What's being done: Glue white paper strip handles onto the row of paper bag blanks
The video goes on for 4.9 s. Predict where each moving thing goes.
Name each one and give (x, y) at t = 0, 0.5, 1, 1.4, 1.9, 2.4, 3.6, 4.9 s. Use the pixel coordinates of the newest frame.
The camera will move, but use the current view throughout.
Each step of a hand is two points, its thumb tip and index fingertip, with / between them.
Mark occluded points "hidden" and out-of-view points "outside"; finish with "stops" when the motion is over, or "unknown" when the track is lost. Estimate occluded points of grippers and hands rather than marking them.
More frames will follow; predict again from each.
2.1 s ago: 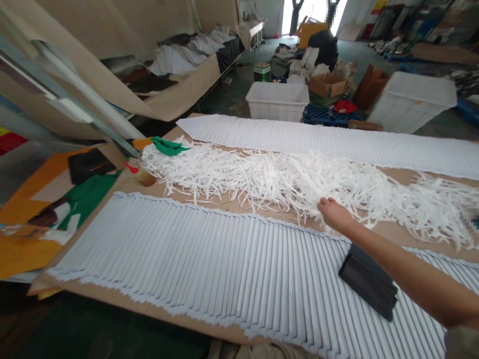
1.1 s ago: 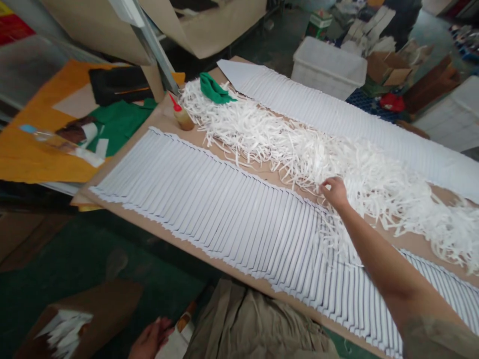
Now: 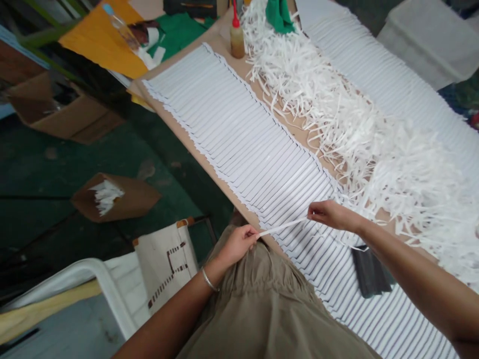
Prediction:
white paper strip: (283, 226) (288, 191) (287, 181) (287, 180) (287, 179) (284, 182) (287, 184) hidden
left hand: (259, 235)/(258, 238) (259, 212)/(257, 217) (259, 208)/(259, 213) (258, 209)/(258, 213) (258, 209)/(258, 212) (257, 209)/(257, 212) (254, 207)/(253, 213) (261, 217)/(260, 225)
right hand: (309, 217)/(313, 220) (313, 175)/(318, 177) unknown

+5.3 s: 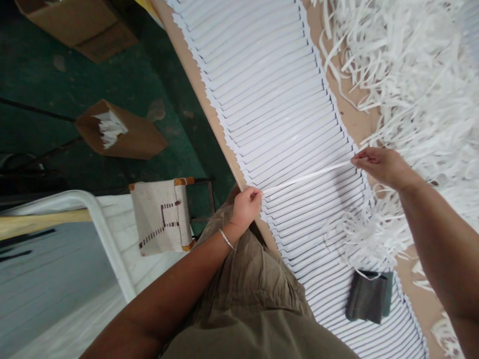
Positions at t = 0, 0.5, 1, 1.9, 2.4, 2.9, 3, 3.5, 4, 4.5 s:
white paper strip: (307, 177) (304, 168) (303, 166) (304, 166) (302, 165) (301, 166) (301, 166) hidden hidden hidden
white paper strip: hidden hidden hidden hidden hidden (343, 97) (345, 99) (347, 203) (303, 210) (276, 201)
left hand: (261, 194)/(261, 199) (262, 191)/(261, 195) (267, 190)/(264, 195) (262, 190)/(263, 194) (262, 189)/(260, 193) (261, 198)/(259, 197) (259, 198)/(259, 197) (338, 212)/(359, 199) (279, 217)/(276, 223) (273, 217)/(274, 221)
right hand: (351, 163)/(353, 164) (349, 147)/(351, 149) (346, 141)/(347, 142) (342, 143)/(347, 143) (343, 142)/(349, 141) (356, 113)/(355, 110) (361, 114)/(357, 114) (354, 212)/(352, 215) (330, 208)/(330, 214) (310, 211)/(301, 199)

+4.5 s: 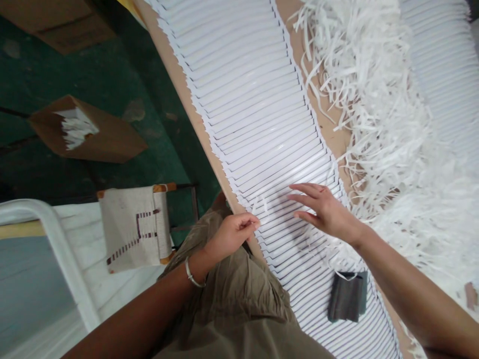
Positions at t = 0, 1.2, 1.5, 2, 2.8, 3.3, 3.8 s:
white paper strip: (261, 209) (286, 176) (285, 173) (284, 171) (285, 170) (286, 176) hidden
white paper strip: hidden hidden hidden hidden hidden (313, 198) (289, 215)
left hand: (259, 225)/(259, 230) (248, 198)/(247, 203) (249, 195)/(246, 200) (250, 193)/(247, 198) (247, 193)/(246, 198) (246, 198)/(246, 195) (286, 220)/(287, 220)
right hand: (293, 219)/(285, 207) (326, 155)/(327, 159) (323, 149)/(325, 150) (321, 146)/(323, 148) (320, 148)/(321, 149) (312, 193)/(323, 201) (285, 224)/(284, 223)

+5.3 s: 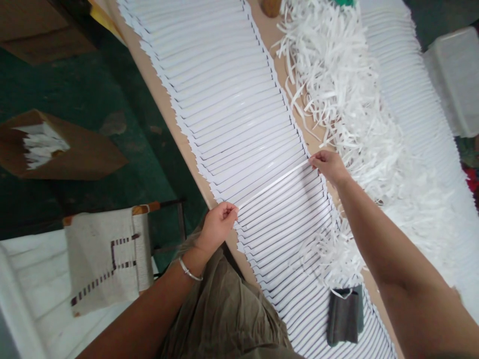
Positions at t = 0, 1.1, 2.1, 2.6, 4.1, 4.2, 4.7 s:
white paper strip: (274, 183) (272, 182) (279, 195) hidden hidden hidden hidden
white paper strip: hidden hidden (303, 245) (268, 239) (271, 179) stops
left hand: (239, 210)/(236, 214) (234, 207)/(233, 214) (259, 235)/(260, 234) (258, 243)/(258, 247) (227, 206)/(225, 211) stops
right hand: (309, 161)/(311, 162) (306, 159)/(307, 159) (311, 237)/(310, 241) (276, 238)/(280, 243) (308, 159)/(309, 160) (309, 159)/(309, 160) (305, 154)/(306, 155)

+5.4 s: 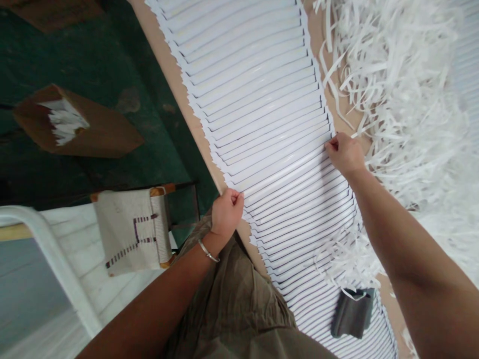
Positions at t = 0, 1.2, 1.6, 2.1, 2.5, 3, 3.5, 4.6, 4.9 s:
short white paper strip: hidden hidden hidden outside outside outside (251, 295) (241, 232) (240, 227)
left hand: (239, 196)/(239, 198) (260, 235)/(255, 221) (281, 264)/(273, 244) unknown
right hand: (328, 146)/(330, 146) (340, 326)/(348, 321) (355, 269)/(347, 263) outside outside (311, 340)/(305, 335) (259, 297)/(256, 300) (249, 233)/(247, 236) (248, 230)/(249, 233)

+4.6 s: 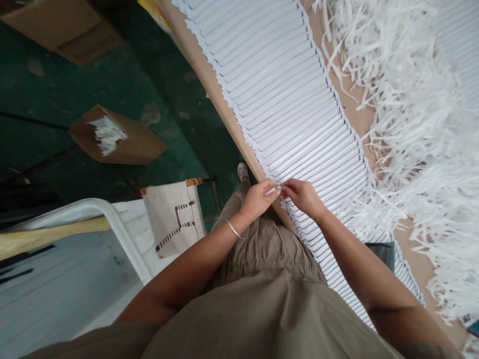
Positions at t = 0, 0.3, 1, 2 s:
short white paper strip: (275, 188) (273, 187) (274, 174) (275, 176)
left hand: (279, 192)/(279, 187) (276, 187)/(276, 191) (274, 173)/(273, 179) (270, 185)/(273, 176)
right hand: (282, 188)/(280, 192) (280, 188)/(281, 191) (282, 176)/(280, 177) (280, 179)/(275, 174)

